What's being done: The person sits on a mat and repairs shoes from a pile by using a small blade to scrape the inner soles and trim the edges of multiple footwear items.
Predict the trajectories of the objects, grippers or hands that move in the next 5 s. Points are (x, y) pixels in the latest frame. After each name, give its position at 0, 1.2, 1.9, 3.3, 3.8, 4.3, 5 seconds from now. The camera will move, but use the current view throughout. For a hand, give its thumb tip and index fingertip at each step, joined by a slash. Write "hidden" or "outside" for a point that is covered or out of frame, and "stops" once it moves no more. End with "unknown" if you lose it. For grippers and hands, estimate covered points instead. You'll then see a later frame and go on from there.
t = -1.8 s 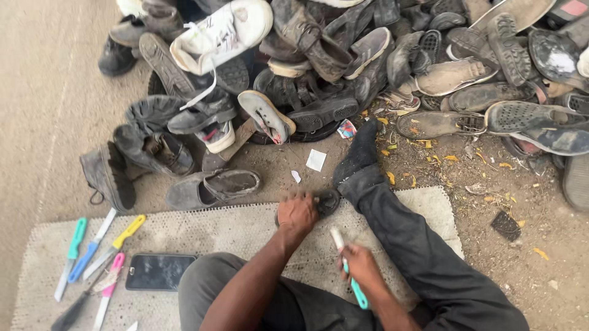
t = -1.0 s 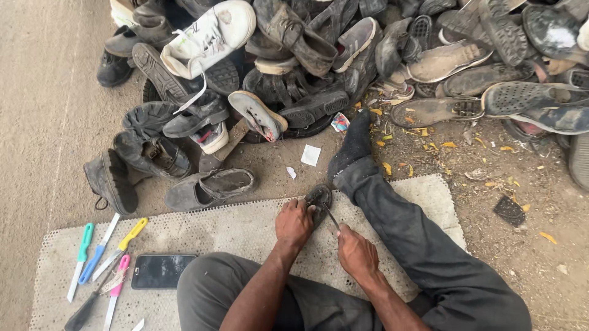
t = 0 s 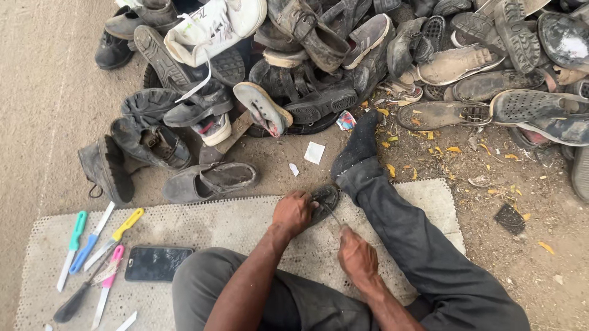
teal-handled knife: (345, 231) (350, 234) (349, 237) (331, 238) (328, 248) (324, 247) (323, 236)
right hand: (345, 235)/(343, 228) (350, 241)/(351, 238) (345, 238)/(348, 237) (326, 232)/(321, 231) (322, 246)/(317, 246) (318, 247)/(316, 252) (317, 236)/(315, 242)

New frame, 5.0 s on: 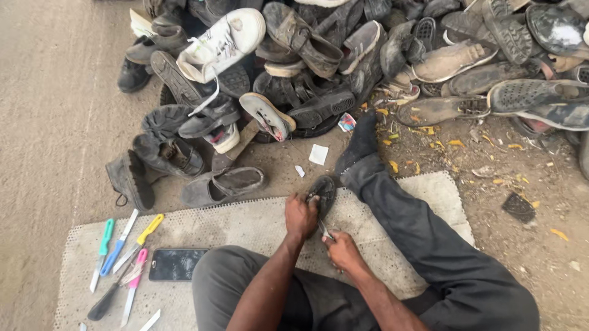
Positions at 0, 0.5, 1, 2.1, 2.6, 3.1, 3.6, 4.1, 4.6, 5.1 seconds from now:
teal-handled knife: (329, 238) (338, 241) (338, 250) (326, 266) (357, 244) (348, 240) (345, 251) (343, 256) (346, 249) (342, 248)
small black shoe sole: (317, 204) (314, 214) (315, 213) (319, 217) (309, 218) (311, 216) stops
left hand: (315, 199)/(308, 199) (326, 205)/(323, 178) (326, 205)/(320, 180) (319, 198)/(306, 178) (298, 204)/(278, 202) (314, 210)/(309, 202) (315, 209)/(312, 203) (314, 207)/(311, 202) (316, 208)/(311, 201) (318, 211)/(313, 204)
right hand: (323, 238)/(322, 244) (331, 239)/(336, 245) (326, 243)/(333, 254) (320, 260)/(320, 269) (348, 244)/(348, 250) (341, 238)/(343, 247) (340, 249)/(339, 259) (336, 253)/(336, 263) (339, 243)/(339, 253) (335, 246)/(336, 257)

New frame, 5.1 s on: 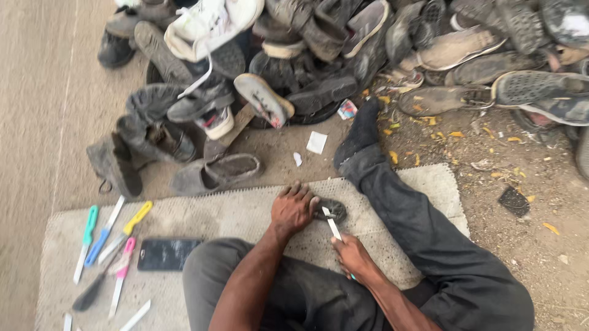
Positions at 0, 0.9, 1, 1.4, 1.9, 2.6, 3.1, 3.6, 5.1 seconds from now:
teal-handled knife: (341, 241) (337, 242) (336, 240) (337, 243) (335, 244) (343, 221) (339, 221) (345, 231) (344, 241)
left hand: (317, 203)/(312, 195) (316, 197)/(311, 191) (316, 197)/(310, 190) (316, 198)/(311, 190) (316, 197)/(312, 190) (320, 203)/(304, 196) (335, 184)/(329, 173) (334, 184)/(330, 172) (330, 200)/(335, 173)
right hand: (333, 238)/(334, 250) (332, 239)/(329, 250) (331, 238)/(328, 247) (332, 242)/(330, 250) (328, 240)/(329, 250) (335, 217)/(337, 220) (335, 219)/(336, 225) (341, 231)/(343, 242) (339, 240)/(343, 250)

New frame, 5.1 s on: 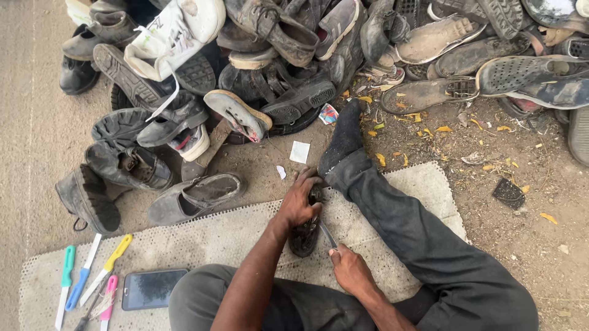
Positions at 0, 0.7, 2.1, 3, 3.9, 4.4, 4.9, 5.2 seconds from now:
teal-handled knife: (336, 248) (331, 243) (330, 255) (335, 263) (329, 267) (334, 250) (332, 235) (339, 252)
small black shoe sole: (306, 221) (306, 219) (305, 217) (300, 216) (299, 221) (299, 225) (291, 225) (292, 226)
left hand: (317, 209)/(320, 179) (313, 204)/(319, 178) (322, 193)/(319, 181) (303, 183)/(291, 174) (293, 189)/(283, 187) (286, 195)/(276, 195) (314, 227)/(303, 215) (314, 225)/(301, 216)
right hand: (331, 249)/(336, 257) (326, 241)/(332, 250) (322, 254)/(326, 265) (330, 263)/(335, 277) (319, 254)/(320, 268) (329, 250)/(330, 260) (326, 237)/(333, 241) (333, 253)/(338, 262)

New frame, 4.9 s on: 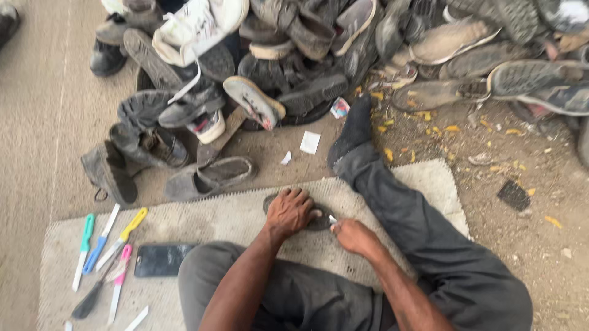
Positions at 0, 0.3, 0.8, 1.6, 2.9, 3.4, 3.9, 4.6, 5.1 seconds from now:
teal-handled knife: (338, 225) (344, 241) (346, 231) (352, 221) (349, 221) (349, 220) (355, 212) (355, 237) (344, 240)
small black shoe sole: (299, 212) (300, 213) (299, 209) (301, 201) (301, 206) (301, 206) (301, 206) (303, 208) (304, 203)
left hand: (321, 216)/(311, 204) (321, 213)/(309, 205) (318, 205)/(306, 200) (318, 199)/(307, 196) (327, 201)/(316, 196) (327, 202)/(316, 198) (322, 191)/(313, 197) stops
right hand: (332, 227)/(338, 232) (339, 242)/(342, 251) (337, 229)/(345, 239) (348, 220)/(351, 222) (346, 224)/(351, 219) (346, 222)/(352, 223) (352, 214)/(353, 209) (352, 236)/(356, 231) (338, 237)/(343, 234)

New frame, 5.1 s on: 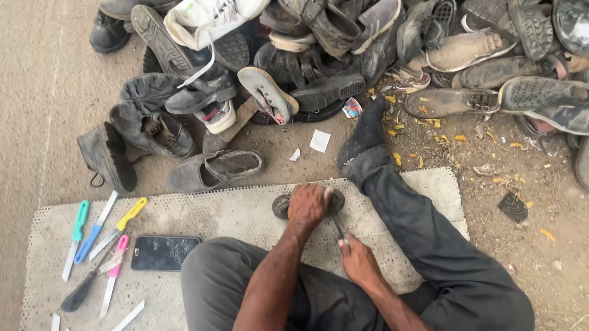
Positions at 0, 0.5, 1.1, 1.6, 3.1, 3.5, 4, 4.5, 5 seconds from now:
teal-handled knife: (346, 243) (338, 244) (350, 226) (379, 218) (373, 202) (369, 220) (348, 230) (322, 209) (319, 205)
small black shoe sole: (308, 204) (306, 203) (293, 202) (362, 201) hidden hidden hidden hidden hidden
brown insole with dark rim: hidden hidden (318, 205) (305, 206) hidden hidden hidden hidden hidden
gray slip-on loafer: (215, 171) (215, 171) (215, 171) (215, 171) (208, 173) (287, 189) (302, 192) stops
left hand: (330, 191)/(321, 196) (326, 185)/(318, 191) (280, 179)/(289, 183) (292, 199)/(278, 189) (260, 165)/(252, 169) (274, 223)/(276, 222) (304, 217)/(304, 189) (308, 211)/(305, 197) (310, 209)/(307, 203)
right hand: (341, 240)/(345, 237) (337, 247)/(335, 249) (338, 238)/(341, 227) (368, 224)/(365, 219) (361, 216)/(360, 207) (361, 227)/(359, 223) (348, 235)/(351, 223) (321, 213)/(323, 215) (318, 209)/(322, 209)

